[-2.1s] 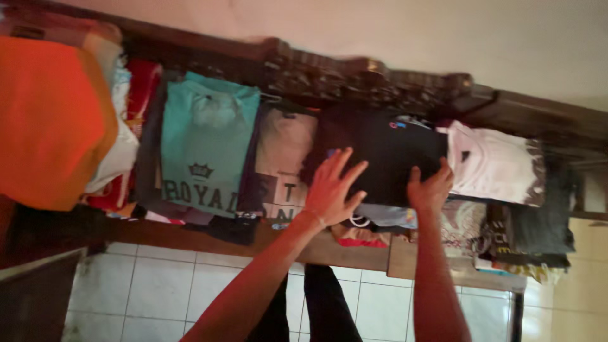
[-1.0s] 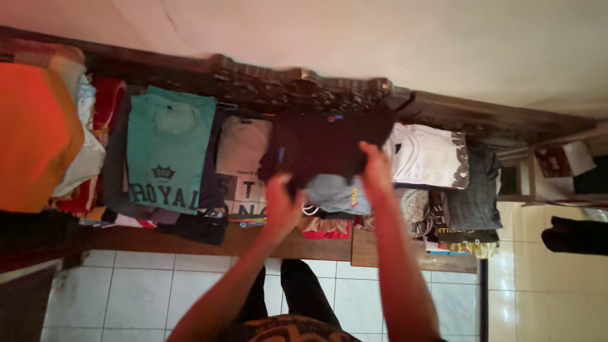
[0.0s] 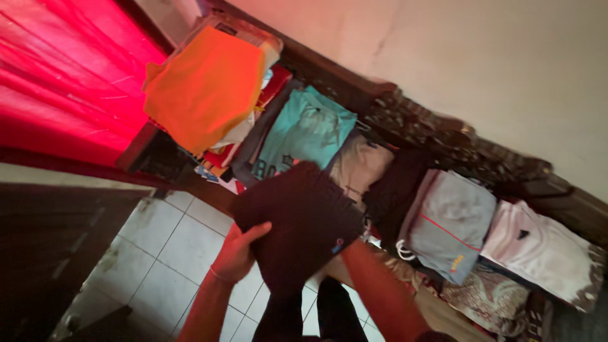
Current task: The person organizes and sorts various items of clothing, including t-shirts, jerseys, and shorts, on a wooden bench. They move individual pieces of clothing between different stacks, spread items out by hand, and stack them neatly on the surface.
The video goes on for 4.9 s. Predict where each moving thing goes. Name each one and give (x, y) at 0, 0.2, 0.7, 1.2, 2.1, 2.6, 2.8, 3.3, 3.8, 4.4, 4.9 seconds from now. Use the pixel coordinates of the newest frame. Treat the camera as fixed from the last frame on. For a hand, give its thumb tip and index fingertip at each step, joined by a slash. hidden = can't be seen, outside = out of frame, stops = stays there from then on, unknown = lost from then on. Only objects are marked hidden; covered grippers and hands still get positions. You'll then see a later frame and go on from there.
black folded t-shirt with small chest logo: (298, 224) (297, 179) (295, 142) (288, 141) (281, 136) stops
left hand: (266, 224)/(271, 202) (256, 200)/(256, 183) (260, 172)/(255, 172) (265, 171)/(263, 174) (256, 176)/(240, 174) (338, 199)/(337, 175) (337, 196)/(329, 175) (346, 179)/(344, 157) (349, 166)/(339, 149) (345, 167)/(336, 145) (333, 196)/(319, 179)
right hand: (314, 206)/(305, 195) (319, 153)/(311, 146) (326, 122)/(330, 118) (315, 104)/(314, 89) (326, 132)/(325, 113) (345, 174)/(358, 157) (343, 196)/(358, 179) (343, 213)/(359, 197) (363, 176)/(379, 171) (364, 168)/(380, 165) (340, 211)/(359, 203)

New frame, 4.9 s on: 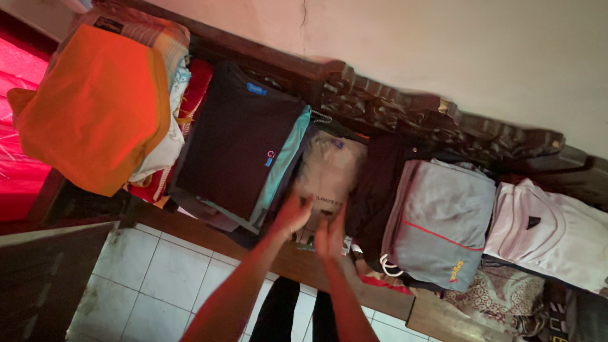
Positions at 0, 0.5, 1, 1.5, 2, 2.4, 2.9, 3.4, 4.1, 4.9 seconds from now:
left hand: (313, 198)/(296, 178) (305, 206)/(287, 190) (295, 208)/(279, 199) (311, 227)/(322, 231) (307, 220)/(301, 224) (301, 221)/(300, 219) (266, 235)/(283, 236) (282, 240)/(291, 241) (370, 239)/(356, 252) (368, 235)/(351, 222)
right hand: (323, 216)/(345, 201) (328, 217)/(349, 204) (339, 232)/(337, 231) (344, 239)/(330, 232) (336, 247)/(328, 244) (327, 236)/(317, 228) (329, 247)/(324, 244) (327, 250)/(320, 247) (441, 211)/(472, 191) (437, 227)/(438, 213)

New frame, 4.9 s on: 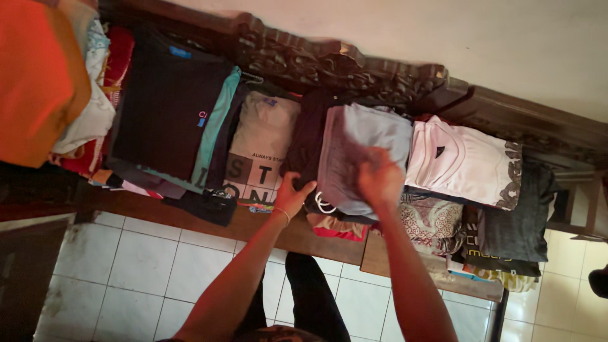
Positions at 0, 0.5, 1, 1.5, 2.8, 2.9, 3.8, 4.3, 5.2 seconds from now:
grey folded shorts with red stripe: (374, 152) (405, 146) (377, 155) (392, 129) (367, 155) (367, 155) (360, 157) stops
left hand: (314, 184)/(300, 176) (312, 181)/(305, 177) (334, 168)/(329, 172) (302, 169)/(309, 167) (316, 163)/(299, 160) (318, 165)/(298, 159) (326, 164)/(301, 143) (377, 182)/(386, 151) (373, 184)/(381, 152)
right hand: (367, 163)/(367, 151) (415, 160)/(436, 141) (325, 194)/(340, 155) (382, 165)/(393, 149) (303, 196)/(325, 149) (322, 183)/(336, 149) (355, 170)/(360, 156) (390, 215)/(417, 205) (425, 202)/(428, 210)

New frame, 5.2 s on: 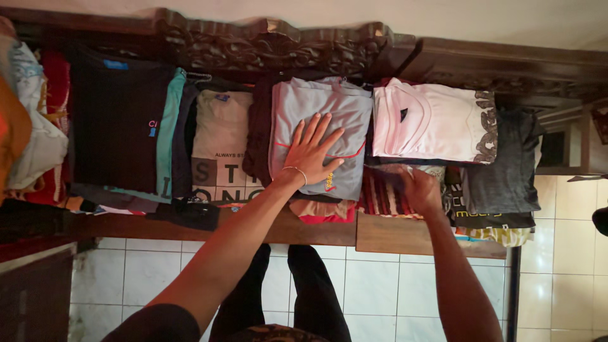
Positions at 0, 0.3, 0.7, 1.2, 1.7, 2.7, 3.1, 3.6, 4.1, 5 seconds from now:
grey folded shorts with red stripe: (321, 139) (321, 139) (321, 139) (321, 139) (339, 135) (338, 129) (332, 123) (327, 125) (321, 129) (315, 145)
left hand: (341, 162)/(342, 128) (341, 161)/(342, 127) (341, 163)/(343, 128) (332, 207)/(345, 151) (341, 172)/(350, 147) (355, 177)/(348, 137) (332, 139)/(322, 131) (325, 130)/(337, 133) (304, 118)/(270, 115) (297, 113)/(259, 99)
right hand: (400, 171)/(406, 178) (397, 163)/(407, 173) (380, 187)/(380, 188) (365, 214)/(363, 206) (365, 191)/(371, 187) (363, 142)/(371, 142) (373, 136)/(362, 138) (352, 125)/(345, 123) (357, 111)/(352, 116) (337, 112)/(362, 98)

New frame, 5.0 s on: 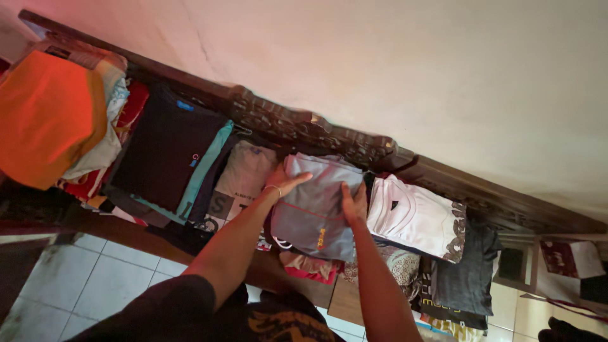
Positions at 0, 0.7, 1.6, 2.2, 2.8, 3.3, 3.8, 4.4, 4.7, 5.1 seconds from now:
left hand: (310, 177)/(283, 158) (306, 174)/(288, 171) (303, 175)/(284, 163) (304, 176)/(288, 164) (301, 176)/(287, 167) (320, 195)/(315, 166) (320, 199)/(308, 157) (319, 200)/(308, 158) (322, 204)/(328, 179) (324, 216)/(328, 190)
right hand: (341, 184)/(363, 179) (337, 181)/(367, 189) (359, 192)/(348, 191) (362, 201)/(348, 198) (353, 205)/(343, 201) (351, 208)/(343, 204) (348, 209)/(342, 205) (355, 234)/(347, 234) (445, 269)/(442, 272) (458, 224)/(457, 244)

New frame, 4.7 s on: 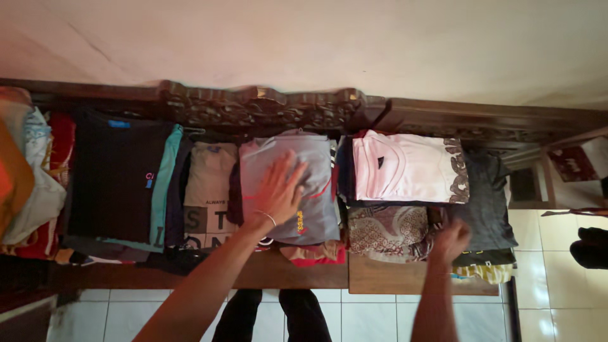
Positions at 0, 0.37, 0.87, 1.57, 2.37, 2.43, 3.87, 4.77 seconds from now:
stack of folded shirts with white t-shirt on top: (410, 168) (410, 165) (408, 171) (402, 170) (501, 224) (514, 255) (285, 210) (274, 201)
left hand: (302, 189)/(299, 160) (308, 201)/(304, 171) (306, 205)/(303, 173) (304, 205)/(300, 174) (308, 219)/(303, 203) (319, 229)/(327, 225) (245, 154)/(272, 155) (248, 149)/(271, 153)
right hand: (454, 215)/(451, 219) (456, 165)/(461, 184) (447, 165)/(453, 180) (446, 165)/(442, 169) (477, 189)/(461, 189) (466, 203)/(457, 198) (291, 256)/(294, 251) (310, 245)/(303, 239)

